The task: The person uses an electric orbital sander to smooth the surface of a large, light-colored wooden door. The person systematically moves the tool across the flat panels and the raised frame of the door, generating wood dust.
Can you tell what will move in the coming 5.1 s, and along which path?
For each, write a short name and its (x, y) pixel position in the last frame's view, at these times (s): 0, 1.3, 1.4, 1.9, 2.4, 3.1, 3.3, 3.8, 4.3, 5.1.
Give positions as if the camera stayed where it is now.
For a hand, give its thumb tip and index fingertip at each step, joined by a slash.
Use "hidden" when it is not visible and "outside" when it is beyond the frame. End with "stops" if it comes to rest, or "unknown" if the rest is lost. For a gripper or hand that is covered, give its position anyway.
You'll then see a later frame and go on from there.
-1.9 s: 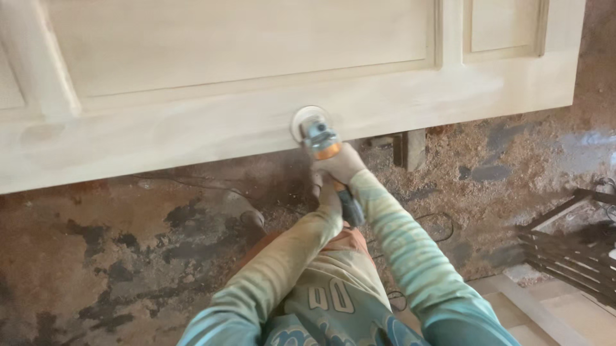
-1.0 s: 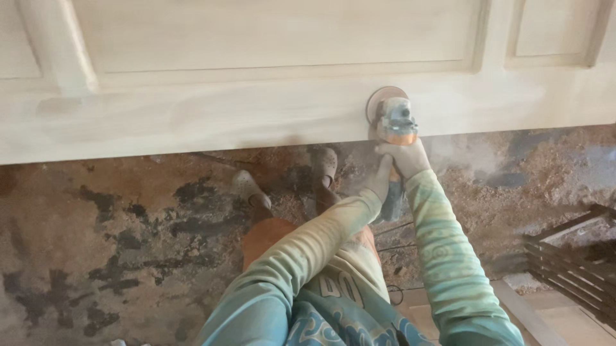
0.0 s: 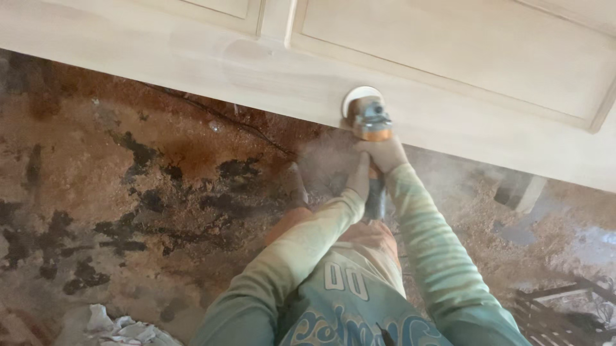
orange and grey electric sander: (375, 136) (515, 198) (536, 204) (496, 188) (413, 165) (242, 113) (325, 137) (300, 124) (467, 159) (389, 117)
left hand: (361, 155)/(375, 163) (493, 205)/(483, 223) (514, 209)/(498, 225) (472, 197)/(465, 214) (398, 179)/(402, 191) (274, 150)/(300, 162) (317, 157)/(337, 173) (314, 152)/(333, 163) (445, 171)/(445, 186) (367, 133)/(379, 150)
right hand: (356, 148)/(362, 137) (508, 201)/(510, 194) (531, 204)/(533, 196) (493, 191)/(496, 181) (395, 172)/(400, 161) (230, 129)/(245, 119) (299, 144)/(307, 138) (293, 137)/(306, 133) (454, 159)/(457, 148) (373, 117)/(379, 109)

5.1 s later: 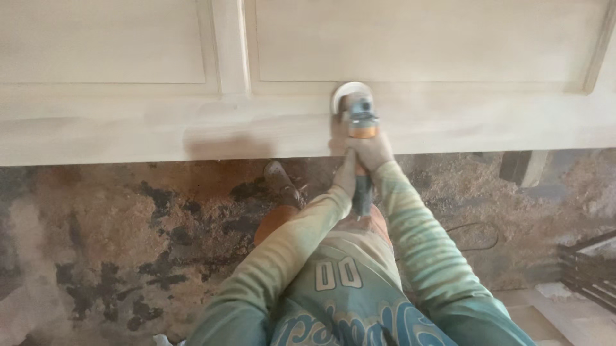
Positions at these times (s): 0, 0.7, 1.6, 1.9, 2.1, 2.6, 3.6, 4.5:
orange and grey electric sander: (363, 133) (402, 149) (263, 120) (273, 72) (282, 15) outside (269, 73) outside
left hand: (347, 151)/(364, 161) (388, 161)/(387, 166) (316, 125)/(309, 113) (331, 54)/(331, 51) (340, 3)/(332, 0) outside (322, 64)/(318, 60) outside
right hand: (344, 143)/(349, 131) (381, 154)/(386, 139) (266, 141)/(270, 123) (278, 90)/(248, 54) (286, 35)/(279, 17) outside (270, 96)/(269, 84) (271, 12)/(255, 1)

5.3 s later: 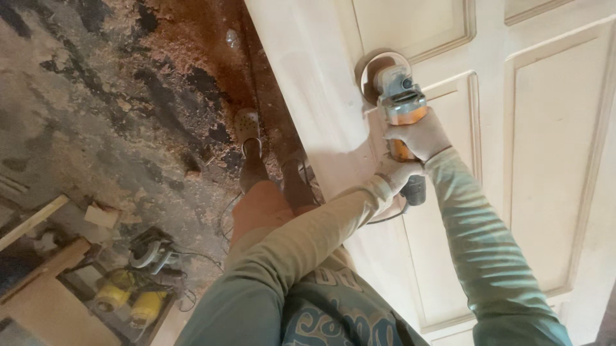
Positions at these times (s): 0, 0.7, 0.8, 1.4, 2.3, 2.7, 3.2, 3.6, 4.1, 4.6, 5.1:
orange and grey electric sander: (405, 117) (436, 116) (459, 107) (420, 128) (398, 125) (409, 122) (400, 140) (460, 108) (462, 104) (406, 124) (516, 84)
left hand: (425, 169)/(420, 161) (453, 167)/(444, 161) (473, 159)/(463, 155) (434, 179)/(430, 171) (424, 172)/(419, 161) (423, 174)/(417, 162) (429, 186)/(422, 170) (477, 161)/(463, 152) (471, 159)/(461, 153) (435, 170)/(431, 160) (522, 139)/(512, 135)
right hand: (387, 135)/(391, 118) (419, 132)/(423, 114) (441, 121)/(445, 102) (400, 144)/(405, 128) (386, 137)/(391, 120) (388, 135)/(390, 121) (390, 153)/(406, 113) (444, 123)/(449, 103) (440, 120)/(445, 97) (402, 138)/(412, 105) (503, 98)/(505, 82)

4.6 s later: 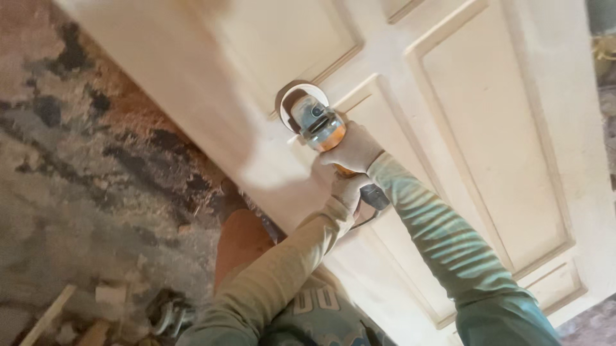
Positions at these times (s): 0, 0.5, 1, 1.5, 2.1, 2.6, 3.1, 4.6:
orange and grey electric sander: (330, 140) (423, 73) (523, 10) (515, 4) (427, 66) (498, 21) outside (509, 12)
left hand: (374, 175)/(370, 165) (449, 121)/(441, 119) (546, 64)/(530, 69) (543, 57)/(529, 61) (478, 98)/(467, 94) (536, 62)/(519, 66) (579, 21)/(562, 24) (535, 61)/(525, 62)
right hand: (324, 158)/(328, 123) (409, 92)/(410, 74) (504, 34)/(501, 17) (493, 31)/(492, 11) (428, 82)/(429, 57) (483, 46)/(481, 24) outside (492, 35)/(485, 20)

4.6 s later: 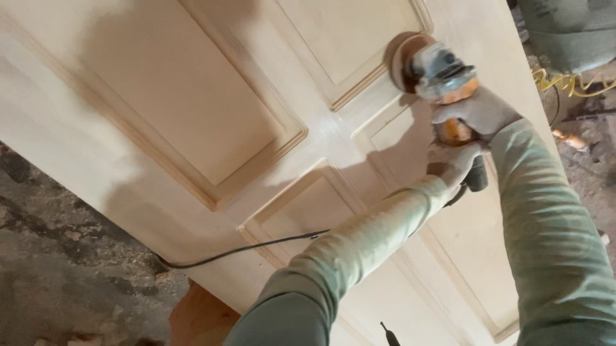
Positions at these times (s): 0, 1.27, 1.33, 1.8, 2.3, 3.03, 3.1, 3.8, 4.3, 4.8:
orange and grey electric sander: (452, 93) (284, 207) (275, 215) (287, 308) (210, 321) outside outside outside outside outside
left hand: (482, 143)/(474, 140) (333, 241)/(330, 227) (324, 245)/(322, 231) outside/(275, 333) (185, 324)/(197, 327) outside outside outside outside outside
right hand: (436, 117)/(431, 99) (272, 239)/(275, 213) (262, 247)/(263, 219) (258, 331)/(267, 310) outside/(189, 332) outside outside outside outside outside

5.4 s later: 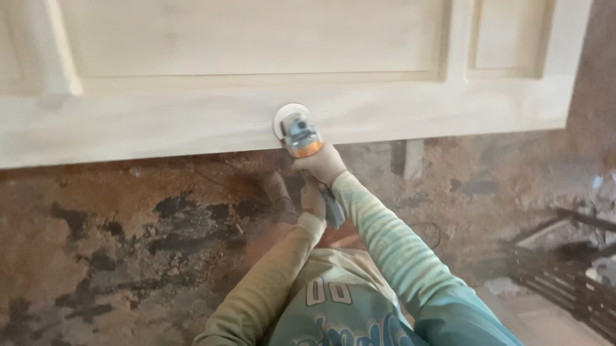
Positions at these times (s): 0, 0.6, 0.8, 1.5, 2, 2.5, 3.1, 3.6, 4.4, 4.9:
orange and grey electric sander: (307, 150) (415, 134) (468, 129) (571, 116) (542, 114) (460, 120) (462, 129) (420, 129) (540, 124) (567, 115)
left hand: (307, 172)/(327, 177) (398, 156)/(414, 160) (441, 153)/(455, 157) (555, 137)/(538, 148) (532, 133)/(510, 144) (454, 149)/(443, 152) (454, 147)/(459, 153) (418, 152)/(427, 160) (523, 148)/(528, 159) (554, 132)/(543, 144)
right hand: (297, 166)/(303, 157) (420, 141)/(421, 133) (482, 128)/(479, 121) (574, 115)/(571, 109) (543, 112)/(542, 104) (462, 122)/(463, 111) (460, 132)/(460, 123) (430, 136)/(432, 125) (549, 130)/(546, 122) (567, 116)/(564, 108)

